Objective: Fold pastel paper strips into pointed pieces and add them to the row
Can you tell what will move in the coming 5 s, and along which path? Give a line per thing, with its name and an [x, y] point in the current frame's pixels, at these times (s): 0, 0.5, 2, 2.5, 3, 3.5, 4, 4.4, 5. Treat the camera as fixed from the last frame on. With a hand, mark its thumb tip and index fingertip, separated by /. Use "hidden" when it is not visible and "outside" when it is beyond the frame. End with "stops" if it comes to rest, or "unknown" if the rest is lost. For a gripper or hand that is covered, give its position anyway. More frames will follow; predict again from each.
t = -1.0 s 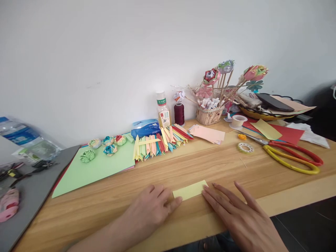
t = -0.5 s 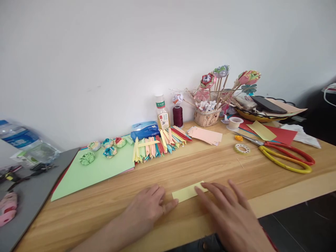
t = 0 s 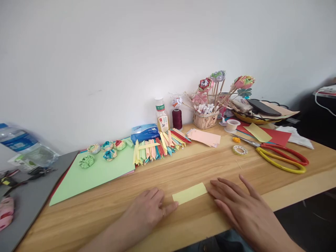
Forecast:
pale yellow paper strip: [190, 193] [187, 199] [195, 186] [192, 184] [193, 176] [192, 175] [192, 175] [195, 177] [201, 201]
left hand: [161, 206]/[177, 202] [160, 206]/[173, 206] [180, 181]/[192, 179] [184, 184]/[188, 189] [187, 193]/[185, 197] [183, 193]/[185, 198] [187, 193]/[190, 195] [188, 193]/[188, 192] [186, 190]/[190, 187]
right hand: [213, 203]/[206, 190] [203, 195]/[204, 196] [205, 191]/[193, 176] [198, 193]/[194, 202] [197, 187]/[196, 192] [199, 184]/[197, 188] [200, 184]/[196, 186] [205, 191]/[194, 192] [199, 179]/[199, 182]

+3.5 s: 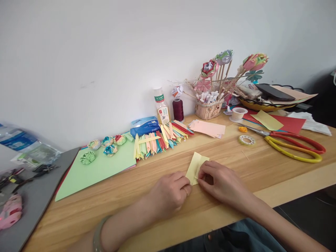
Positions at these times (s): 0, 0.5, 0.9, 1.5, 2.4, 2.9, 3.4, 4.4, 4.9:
pale yellow paper strip: [196, 169] [196, 168] [200, 170] [206, 195] [206, 197] [205, 197] [205, 195] [195, 170] [195, 169]
left hand: [187, 187]/[189, 192] [191, 187]/[194, 189] [192, 187]/[192, 186] [190, 184]/[194, 181] [193, 182]/[193, 180] [189, 183]/[194, 179] [187, 183]/[193, 179] [186, 184]/[189, 188] [192, 185]/[191, 184]
right hand: [204, 177]/[202, 181] [205, 177]/[201, 180] [211, 185]/[198, 186] [204, 173]/[204, 175] [203, 178]/[201, 182] [204, 179]/[198, 179] [227, 192]/[223, 202] [200, 175]/[200, 181] [201, 175]/[197, 176]

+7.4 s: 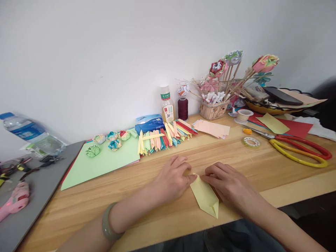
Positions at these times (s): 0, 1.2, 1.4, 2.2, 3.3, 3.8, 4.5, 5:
pale yellow paper strip: [204, 195] [199, 174] [198, 175] [197, 174] stops
left hand: [194, 179]/[194, 178] [193, 179]/[186, 184] [194, 180]/[185, 184] [188, 180]/[188, 181] [186, 178]/[188, 182] [188, 178]/[188, 183] [186, 177]/[186, 181] [186, 178]/[185, 181]
right hand: [211, 177]/[203, 183] [217, 174]/[212, 169] [216, 174]/[209, 175] [213, 173]/[211, 178] [209, 174]/[209, 179] [208, 172]/[210, 178] [209, 172]/[210, 177] [209, 173]/[211, 173]

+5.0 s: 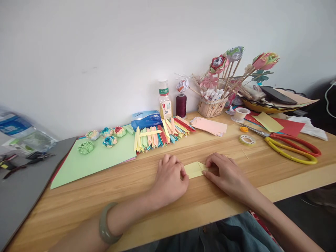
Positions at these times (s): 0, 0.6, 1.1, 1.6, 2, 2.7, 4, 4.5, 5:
pale yellow paper strip: [193, 170] [193, 171] [193, 171] [193, 174] [201, 191] [194, 176] [193, 171] stops
left hand: [183, 174]/[183, 178] [182, 176]/[188, 173] [182, 182]/[194, 182] [176, 170]/[184, 170] [191, 180]/[198, 179] [186, 180]/[189, 175] [184, 177]/[183, 178] [183, 172]/[184, 176] [180, 170]/[181, 173]
right hand: [206, 170]/[208, 170] [207, 169]/[206, 171] [208, 168]/[206, 171] [206, 193]/[198, 194] [209, 175]/[197, 175] [209, 178]/[205, 180] [205, 171]/[207, 177] [204, 167]/[206, 175] [205, 167]/[207, 174]

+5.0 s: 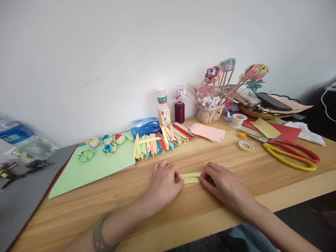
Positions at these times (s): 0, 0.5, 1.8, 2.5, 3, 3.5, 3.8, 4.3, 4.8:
left hand: [179, 178]/[180, 180] [184, 181]/[188, 183] [179, 195]/[189, 186] [180, 192]/[189, 188] [183, 190]/[187, 188] [183, 192]/[188, 186] [187, 185]/[189, 184] [188, 182]/[184, 188] [185, 175]/[187, 178]
right hand: [203, 175]/[206, 182] [203, 185]/[191, 182] [204, 209]/[194, 178] [204, 187]/[194, 178] [203, 194]/[192, 179] [205, 193]/[192, 179] [202, 185]/[193, 179] [199, 180]/[198, 181] [197, 172]/[195, 175]

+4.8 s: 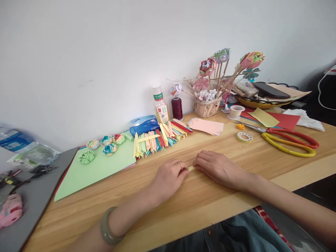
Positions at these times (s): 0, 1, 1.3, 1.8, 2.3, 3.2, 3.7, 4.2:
pale yellow paper strip: [191, 169] [191, 170] [188, 166] [189, 167] [194, 166] [197, 170] [193, 166] [199, 174]
left hand: [186, 170]/[188, 173] [185, 174]/[183, 173] [182, 167]/[181, 168] [187, 166]/[186, 169] [192, 173]/[184, 163] [185, 171]/[180, 162] [186, 169]/[187, 164] [188, 172]/[187, 180]
right hand: [197, 166]/[196, 169] [200, 161]/[202, 166] [193, 166]/[189, 162] [192, 167]/[190, 176] [198, 165]/[190, 164] [205, 168]/[195, 168] [204, 165]/[200, 165] [219, 174]/[213, 177]

